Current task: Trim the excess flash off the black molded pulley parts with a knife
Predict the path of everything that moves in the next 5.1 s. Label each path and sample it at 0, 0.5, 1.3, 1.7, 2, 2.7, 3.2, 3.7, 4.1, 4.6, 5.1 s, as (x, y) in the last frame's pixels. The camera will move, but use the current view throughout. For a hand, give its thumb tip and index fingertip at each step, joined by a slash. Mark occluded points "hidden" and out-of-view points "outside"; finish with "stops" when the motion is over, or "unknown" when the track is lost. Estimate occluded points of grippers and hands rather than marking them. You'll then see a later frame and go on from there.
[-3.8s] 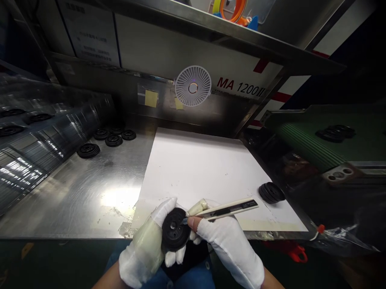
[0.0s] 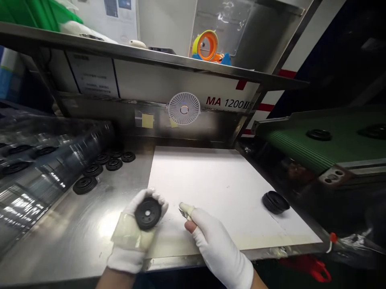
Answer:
white utility knife: (185, 214) (181, 215) (176, 221) hidden hidden hidden hidden hidden hidden hidden hidden
black molded pulley: (148, 214) (168, 218) (169, 218) (168, 217) (167, 219) (168, 217) (166, 219) (166, 219) (164, 215) (161, 215) (164, 215)
left hand: (147, 193)/(148, 190) (167, 195)/(167, 192) (162, 198)/(162, 189) (162, 199)/(164, 187) (162, 196)/(163, 191) (160, 198)/(160, 191) (158, 198)/(161, 194) (158, 199)/(161, 190) (157, 198)/(157, 186) (153, 195)/(153, 191) (157, 195)/(159, 189)
right hand: (189, 219)/(182, 205) (183, 218)/(185, 227) (179, 223)/(178, 230) (175, 227)/(174, 236) (176, 228)/(174, 232) (174, 230)/(172, 238) (175, 230)/(173, 236) (175, 230)/(173, 236) (168, 233)/(167, 244) (167, 231)/(166, 240) (173, 228)/(170, 236)

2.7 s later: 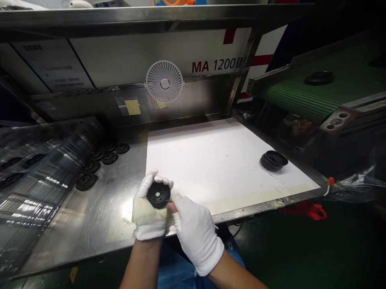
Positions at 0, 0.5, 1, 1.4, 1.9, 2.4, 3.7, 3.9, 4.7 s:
white utility knife: hidden hidden hidden hidden hidden hidden (169, 203) (170, 203) (179, 197)
right hand: (174, 204)/(174, 211) (175, 204)/(175, 209) (176, 204)/(175, 209) (169, 207)/(170, 216) (168, 206)/(168, 214) (173, 203)/(172, 209) (172, 206)/(172, 214) (174, 205)/(174, 213) (182, 199)/(183, 211)

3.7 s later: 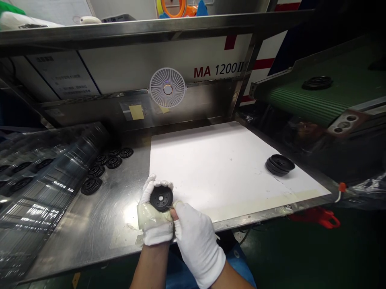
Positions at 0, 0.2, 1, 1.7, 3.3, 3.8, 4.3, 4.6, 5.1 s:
white utility knife: (173, 209) (173, 208) (183, 202) (180, 206) (303, 117) (320, 70) (201, 154) (181, 176) (177, 194)
black molded pulley: (161, 198) (164, 198) (160, 198) (167, 196) hidden hidden (82, 203) stops
black molded pulley: (317, 83) (317, 83) (317, 83) (317, 83) (317, 83) (317, 80) (201, 173) (169, 200) (156, 197)
right hand: (176, 211)/(176, 220) (177, 210)/(177, 219) (186, 204)/(187, 217) (184, 209)/(187, 221) (297, 122)/(284, 130) (306, 79)/(319, 81) (202, 160)/(204, 165) (180, 181)/(180, 183) (180, 195)/(184, 204)

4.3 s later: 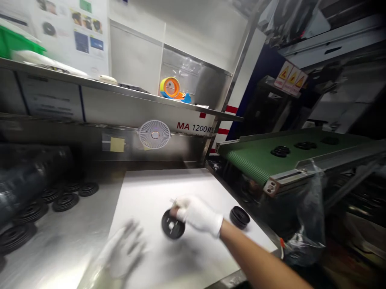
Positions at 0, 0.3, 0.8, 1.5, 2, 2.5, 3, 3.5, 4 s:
white utility knife: (175, 201) (151, 228) (143, 255) (138, 264) (137, 267) (136, 271) (139, 267) (140, 265) (140, 264)
black molded pulley: (173, 224) (129, 264) (114, 261) (121, 267) (125, 260) (121, 266) (122, 265) (123, 261) (125, 258)
left hand: (123, 230)/(134, 220) (124, 242)/(132, 226) (112, 242)/(116, 224) (121, 237)/(122, 230) (122, 236)/(125, 222) (119, 238)/(122, 229) (121, 241)/(127, 224) (122, 233)/(119, 226) (121, 232)/(118, 225)
right hand: (175, 208)/(177, 214) (150, 235)/(149, 237) (145, 256)/(148, 269) (142, 267)/(143, 278) (134, 280)/outside (138, 275)/(136, 281) (140, 274)/(138, 283) (138, 278)/outside (143, 270)/(141, 285)

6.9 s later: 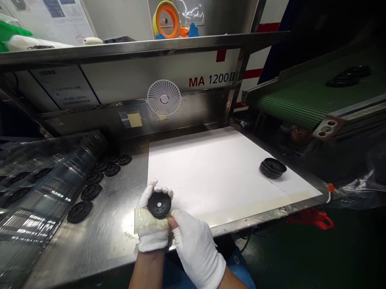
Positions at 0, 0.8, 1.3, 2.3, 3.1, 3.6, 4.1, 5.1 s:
white utility knife: hidden (176, 209) (175, 210) (172, 212) (169, 217) (171, 217) (177, 212) (198, 222)
black molded pulley: (159, 205) (161, 205) (161, 205) (159, 204) (161, 205) (160, 206) (162, 208) (171, 197)
left hand: (154, 187)/(154, 182) (155, 189)/(159, 180) (156, 190)/(158, 180) (151, 186)/(152, 183) (156, 188)/(157, 182) (155, 189)/(155, 184) (156, 191)/(161, 184) (162, 182)/(163, 177)
right hand: (176, 218)/(175, 225) (180, 213)/(178, 218) (175, 218)/(176, 226) (175, 215)/(176, 220) (173, 221)/(174, 228) (175, 221)/(175, 228) (181, 217)/(180, 223) (185, 221)/(187, 223)

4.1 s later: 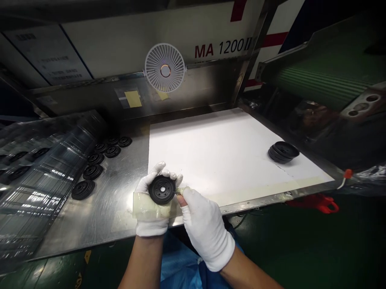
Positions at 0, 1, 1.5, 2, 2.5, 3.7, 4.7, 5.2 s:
white utility knife: (179, 193) (200, 204) (225, 184) (235, 191) (247, 199) (196, 186) (251, 202) (228, 210)
black molded pulley: (162, 189) (172, 179) (184, 181) (187, 185) (196, 192) (188, 201) (170, 195) (167, 203)
left hand: (156, 173)/(161, 166) (163, 163)/(164, 158) (174, 163)/(175, 154) (179, 163)/(183, 153) (185, 168)/(193, 157) (189, 191)/(191, 177) (161, 181)/(168, 172) (156, 184)/(164, 175)
right hand: (182, 198)/(181, 204) (186, 203)/(189, 204) (227, 187)/(226, 165) unknown

